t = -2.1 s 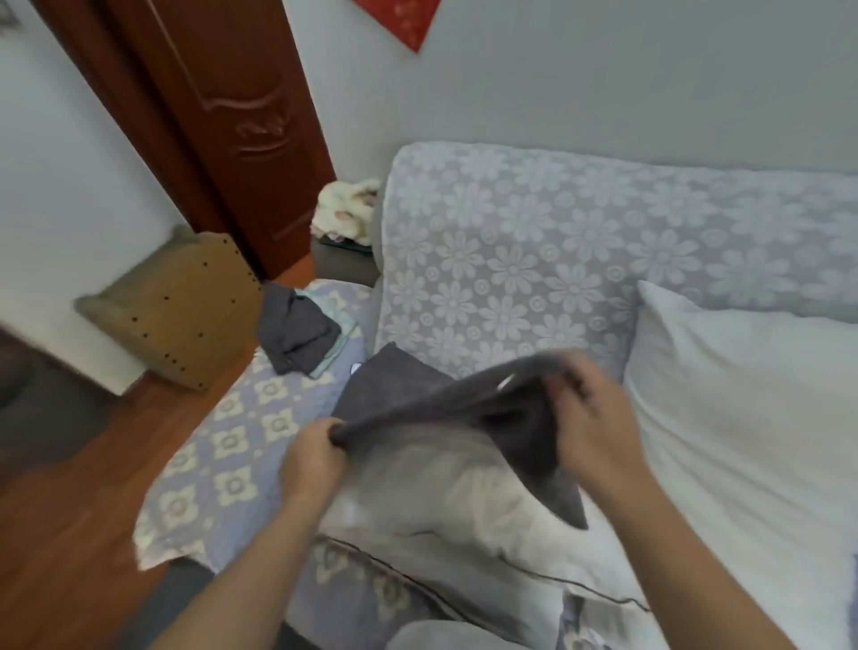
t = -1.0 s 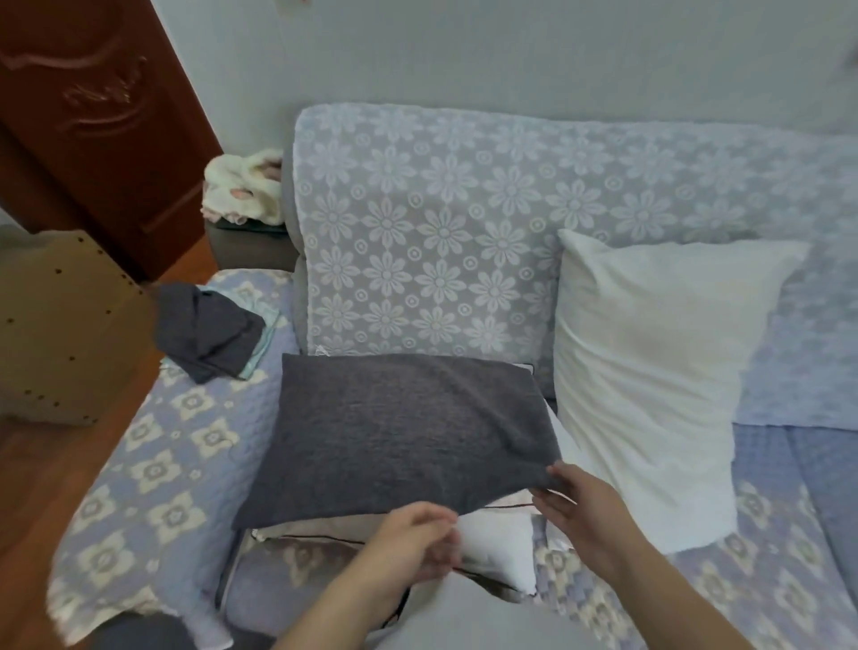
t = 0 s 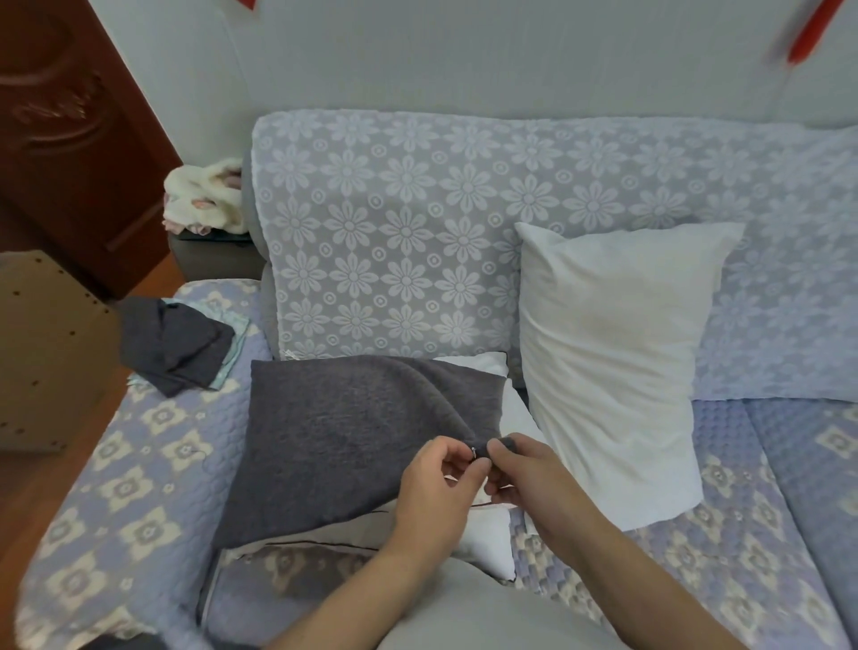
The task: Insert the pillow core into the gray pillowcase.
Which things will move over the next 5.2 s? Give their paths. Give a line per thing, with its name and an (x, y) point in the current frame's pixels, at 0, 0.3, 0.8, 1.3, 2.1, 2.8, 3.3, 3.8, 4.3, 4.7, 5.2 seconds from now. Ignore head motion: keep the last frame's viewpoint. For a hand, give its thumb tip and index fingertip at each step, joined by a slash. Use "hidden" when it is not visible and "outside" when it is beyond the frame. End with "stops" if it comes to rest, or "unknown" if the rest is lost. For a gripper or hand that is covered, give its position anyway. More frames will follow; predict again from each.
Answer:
gray zippered pillowcase: (355, 436) (356, 438) (354, 432) (356, 410) (354, 400) (344, 390) (333, 400) (307, 316) (391, 375) (396, 400) (371, 396)
left hand: (481, 458)/(475, 461) (480, 458)/(481, 471) (452, 452)/(458, 472) (346, 461)/(350, 465) (279, 448)/(278, 465) (302, 475)/(284, 437) (165, 470)/(185, 439) (98, 302)/(126, 287) (232, 452)/(248, 440) (260, 448)/(226, 443) (241, 406)/(252, 363)
right hand: (488, 443)/(484, 463) (481, 446)/(479, 471) (468, 459)/(476, 461) (510, 404)/(519, 422) (360, 470)/(339, 445) (353, 411)/(335, 405) (429, 426)/(401, 408) (461, 243)/(465, 241) (528, 419)/(535, 411) (545, 447)/(529, 404) (446, 360)/(421, 348)

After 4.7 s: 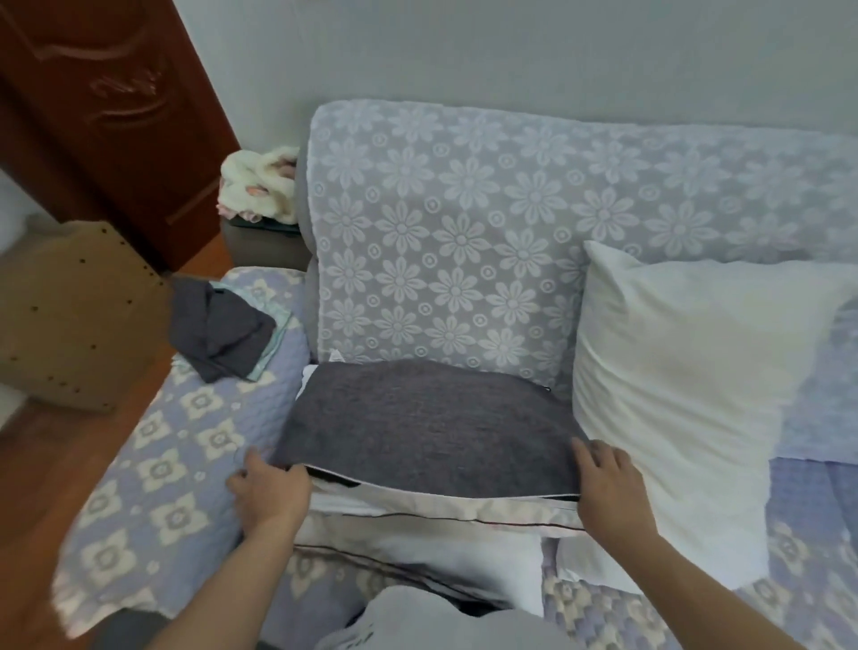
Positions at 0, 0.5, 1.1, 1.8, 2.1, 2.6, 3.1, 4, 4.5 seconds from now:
gray zippered pillowcase: (436, 429) (411, 428) (432, 370) (495, 284) (445, 255) (455, 237) (422, 239) (384, 260) (389, 268)
left hand: (290, 464)/(257, 452) (275, 425)/(291, 383) (322, 202)/(334, 154) (390, 196)/(405, 139) outside (379, 94)/(362, 39) (470, 136)/(471, 59) (420, 114)/(409, 122) (375, 126)/(402, 87)
right hand: (597, 505)/(582, 451) (496, 395)/(470, 378) (466, 371)/(510, 255) (713, 45)/outside (493, 88)/(495, 43) outside outside/(588, 10) (458, 72)/(427, 59) (424, 142)/(407, 111)

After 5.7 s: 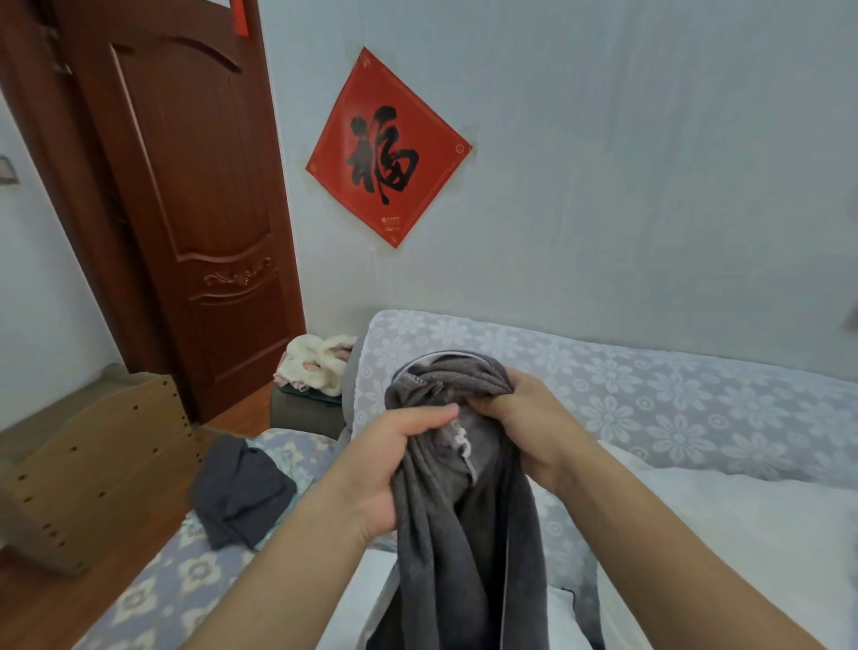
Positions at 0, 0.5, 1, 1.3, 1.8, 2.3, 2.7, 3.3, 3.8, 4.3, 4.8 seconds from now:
gray zippered pillowcase: (463, 496) (349, 407) (201, 523) (216, 572) (232, 539) (269, 536) (277, 559) (301, 592) (327, 599) (334, 594) (342, 618)
white pillow core with dark red piping: (359, 592) (359, 592) (359, 592) (262, 573) (300, 629) (264, 618) (285, 641) outside outside (293, 645) outside
left hand: (463, 425)/(488, 431) (285, 311)/(279, 306) (152, 524)/(143, 527) outside (237, 591)/(231, 601) (297, 585)/(294, 583) (302, 608)/(297, 609) (310, 586)/(321, 604) (333, 584)/(344, 587) (347, 603)/(373, 557) (355, 603)/(344, 618)
right hand: (467, 402)/(451, 380) (412, 357)/(430, 328) (345, 525)/(366, 520) (308, 563)/(345, 550) (356, 567)/(352, 574) (322, 572)/(334, 601) (341, 577)/(352, 614) (339, 598)/(348, 626) (344, 605)/(339, 618) (342, 604)/(333, 586) (357, 616)/(348, 608)

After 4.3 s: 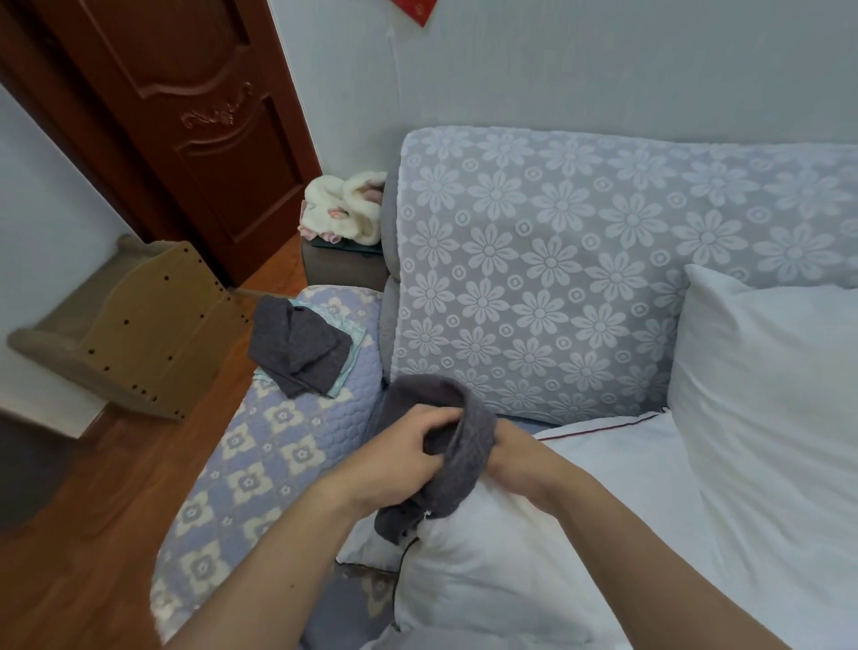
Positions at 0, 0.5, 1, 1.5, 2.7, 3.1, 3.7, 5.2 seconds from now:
gray zippered pillowcase: (442, 445) (454, 463) (462, 468) (461, 463) (464, 469) (460, 467) (462, 463) (458, 473)
white pillow core with dark red piping: (496, 563) (508, 563) (517, 569) (512, 571) (513, 571) (511, 573) (511, 569) (503, 568)
left hand: (457, 452)/(477, 409) (467, 452)/(453, 462) (437, 460)/(445, 448) (440, 449)/(438, 424) (465, 442)/(473, 429) (463, 448)/(458, 416) (465, 439)/(458, 409) (450, 426)/(458, 430)
right hand: (451, 452)/(437, 436) (466, 460)/(454, 452) (481, 466)/(464, 449) (484, 449)/(469, 434) (471, 460)/(458, 447) (466, 452)/(450, 443) (476, 463)/(452, 444) (458, 448)/(450, 433)

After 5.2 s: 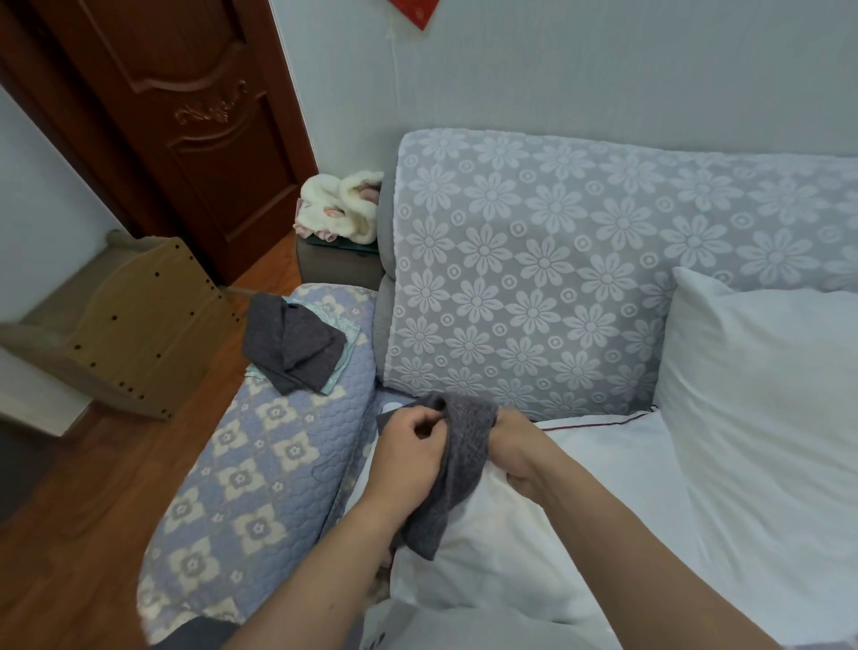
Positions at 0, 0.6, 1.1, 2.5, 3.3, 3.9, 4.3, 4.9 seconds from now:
gray zippered pillowcase: (453, 462) (452, 482) (442, 506) (541, 478) (542, 506) (604, 535) (584, 517) (600, 509)
white pillow core with dark red piping: (496, 556) (519, 558) (520, 594) (530, 587) (703, 581) (534, 541) (444, 519) (425, 506)
left hand: (446, 417)/(454, 420) (460, 490)/(467, 454) (440, 541)/(462, 518) (382, 430)/(390, 441) (423, 481)/(440, 493) (524, 457)/(537, 412) (437, 520)/(439, 527) (530, 516)/(553, 503)
right hand: (453, 438)/(445, 424) (483, 475)/(461, 474) (473, 482)/(456, 494) (715, 561)/(705, 518) (688, 406)/(690, 412) (510, 499)/(499, 446) (567, 452)/(566, 451) (607, 439)/(611, 453)

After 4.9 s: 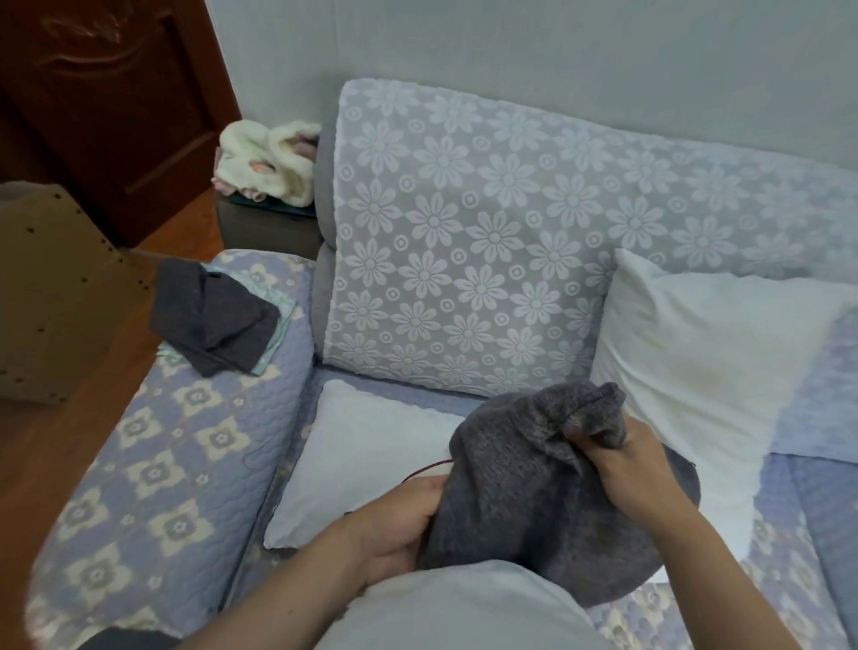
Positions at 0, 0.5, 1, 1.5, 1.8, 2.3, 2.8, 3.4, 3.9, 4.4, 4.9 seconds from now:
gray zippered pillowcase: (556, 496) (549, 429) (543, 328) (547, 294) (542, 295) (532, 309) (467, 362) (381, 383) (418, 355) (502, 393) (498, 390)
white pillow core with dark red piping: (378, 509) (358, 500) (438, 427) (473, 450) (474, 452) (444, 491) (431, 486) (403, 498) (418, 525) (450, 498) (437, 499)
left hand: (487, 507)/(509, 491) (327, 371)/(350, 366) (389, 255)/(434, 255) (447, 327)/(468, 311) (476, 356)/(474, 323) (457, 343)/(495, 341) (370, 358)/(394, 349) (258, 440)/(217, 396) (266, 355)/(284, 348) (435, 441)/(421, 406) (398, 530)/(362, 514)
right hand: (563, 424)/(567, 440) (629, 334)/(612, 326) (638, 268)/(637, 267) (514, 368)/(515, 337) (514, 372)/(525, 357) (474, 423)/(476, 422) (617, 348)/(629, 315) (484, 355)/(465, 333) (514, 328)/(525, 345) (543, 405)/(558, 389) (459, 470)/(489, 431)

